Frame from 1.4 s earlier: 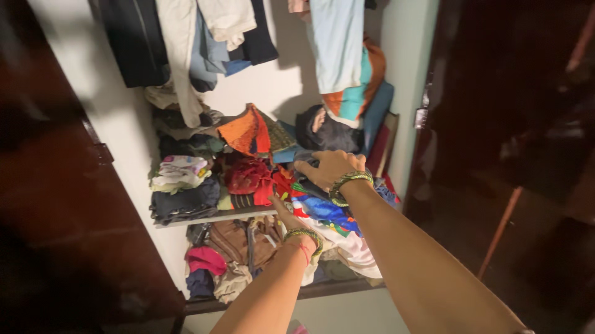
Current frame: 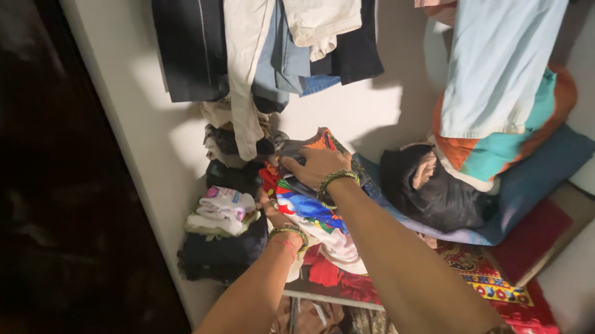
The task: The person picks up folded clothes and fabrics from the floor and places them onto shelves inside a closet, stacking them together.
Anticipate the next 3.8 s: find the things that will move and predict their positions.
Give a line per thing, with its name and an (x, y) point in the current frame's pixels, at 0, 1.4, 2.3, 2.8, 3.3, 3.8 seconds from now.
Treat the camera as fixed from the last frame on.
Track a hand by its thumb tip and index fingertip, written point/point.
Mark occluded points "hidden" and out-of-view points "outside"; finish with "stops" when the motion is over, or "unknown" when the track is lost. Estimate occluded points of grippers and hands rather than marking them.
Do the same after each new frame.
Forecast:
stack of colourful clothes with dark grey top: (311, 195) (315, 206) (317, 221) (315, 217) (322, 219) (324, 218)
left hand: (262, 190)/(290, 178) (278, 197)/(298, 197) (285, 185)/(282, 188) (293, 239)/(304, 194) (311, 239)/(315, 199) (312, 243)/(316, 201)
right hand: (284, 161)/(300, 159) (274, 187)/(288, 171) (279, 219)/(291, 197) (293, 229)/(307, 195) (312, 231)/(318, 196) (311, 234)/(319, 198)

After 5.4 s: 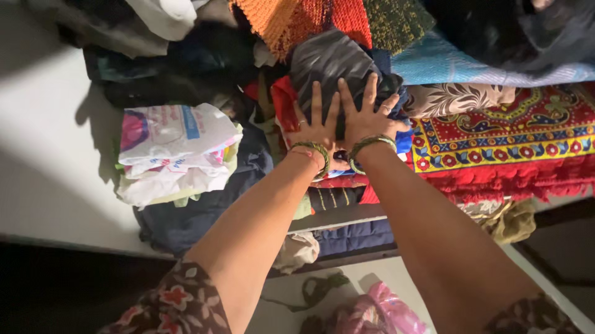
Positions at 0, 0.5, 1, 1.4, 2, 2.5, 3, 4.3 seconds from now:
left hand: (351, 166)/(337, 94) (330, 141)/(335, 89) (424, 106)/(430, 86) outside unknown
right hand: (332, 147)/(340, 81) (333, 140)/(349, 87) (447, 137)/(478, 87) outside unknown

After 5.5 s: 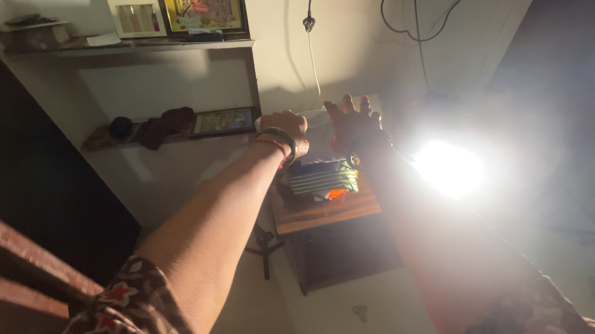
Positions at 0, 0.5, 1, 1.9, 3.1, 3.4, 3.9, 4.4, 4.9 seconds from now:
left hand: (298, 143)/(294, 137) (306, 144)/(299, 130) (302, 147)/(301, 132) (305, 161)/(275, 147) (306, 150)/(284, 159) (308, 136)/(283, 141) (304, 136)/(285, 148) (292, 149)/(280, 164) (298, 150)/(297, 163)
right hand: (338, 141)/(328, 103) (334, 137)/(324, 107) (321, 145)/(314, 126) (315, 153)/(347, 130) (332, 140)/(350, 145) (337, 126)/(351, 134) (337, 131)/(353, 136) (320, 153)/(311, 138) (327, 178)/(312, 138)

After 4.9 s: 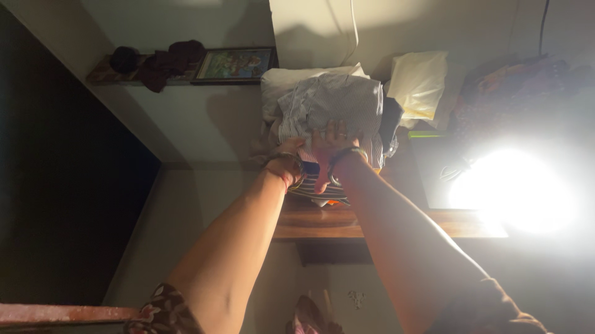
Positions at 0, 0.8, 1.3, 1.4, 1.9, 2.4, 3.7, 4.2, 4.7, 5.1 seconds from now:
pinstriped shirt bundled with dark garment: (330, 116) (332, 111) (334, 108) (334, 107) (339, 107) (338, 102) (298, 60) (272, 70) (238, 78) (253, 82)
left hand: (298, 135)/(299, 148) (272, 158)/(291, 162) (266, 150)/(295, 162) (266, 145)/(294, 158) (272, 125)/(297, 145) (267, 137)/(291, 139) (285, 64)/(309, 65) (267, 57)/(295, 65) (167, 18)/(207, 30) (174, 63)/(191, 56)
right hand: (320, 193)/(315, 127) (335, 148)/(323, 132) (334, 136)/(323, 123) (338, 136)/(323, 119) (325, 161)/(326, 115) (339, 128)/(335, 101) (252, 85)/(269, 60) (317, 32)/(370, 60) (295, 48)/(318, 45) (329, 73)/(328, 58)

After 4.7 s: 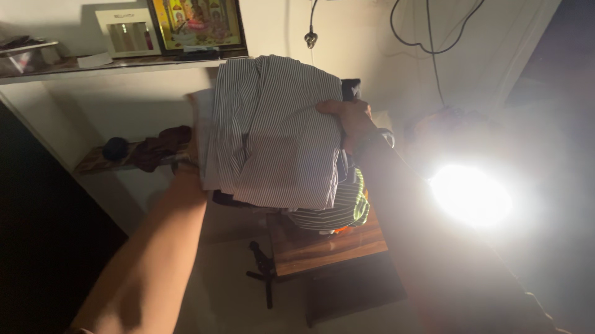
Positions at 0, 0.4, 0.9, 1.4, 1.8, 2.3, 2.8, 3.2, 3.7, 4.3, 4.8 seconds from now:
pinstriped shirt bundled with dark garment: (277, 132) (280, 137) (284, 154) (301, 163) (337, 183) (328, 222) (280, 254) (227, 294) (232, 262) (235, 271) (209, 288)
left hand: (235, 99)/(246, 107) (237, 125)/(237, 124) (243, 141)/(240, 132) (326, 112)/(272, 47) (345, 143)/(276, 111) (314, 190)/(278, 184) (233, 216)/(196, 230) (155, 244)/(102, 265) (157, 253)/(118, 265) (34, 321)/(16, 327) outside
right hand: (321, 107)/(327, 107) (327, 127)/(325, 118) (335, 127)/(333, 119) (344, 104)/(345, 82) (336, 101)/(323, 74) (281, 134)/(258, 116) (239, 174)/(249, 139) (258, 227)/(260, 237) (253, 276)/(255, 280) (271, 241)/(284, 236) (221, 169)/(235, 134)

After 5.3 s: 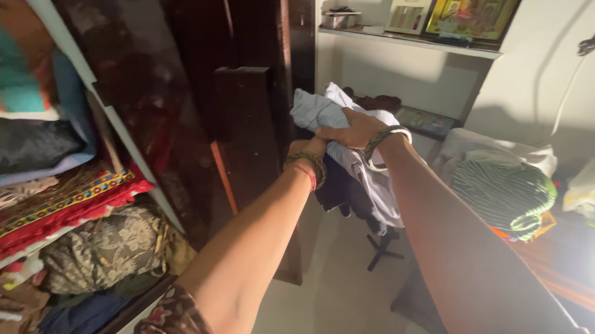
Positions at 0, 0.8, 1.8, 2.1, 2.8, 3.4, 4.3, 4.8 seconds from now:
pinstriped shirt bundled with dark garment: (349, 153) (240, 168) outside outside outside outside outside outside
left hand: (326, 132)/(316, 150) (205, 153)/(193, 168) outside outside outside outside outside outside
right hand: (318, 134)/(340, 112) (231, 147)/(230, 124) outside outside outside outside outside outside

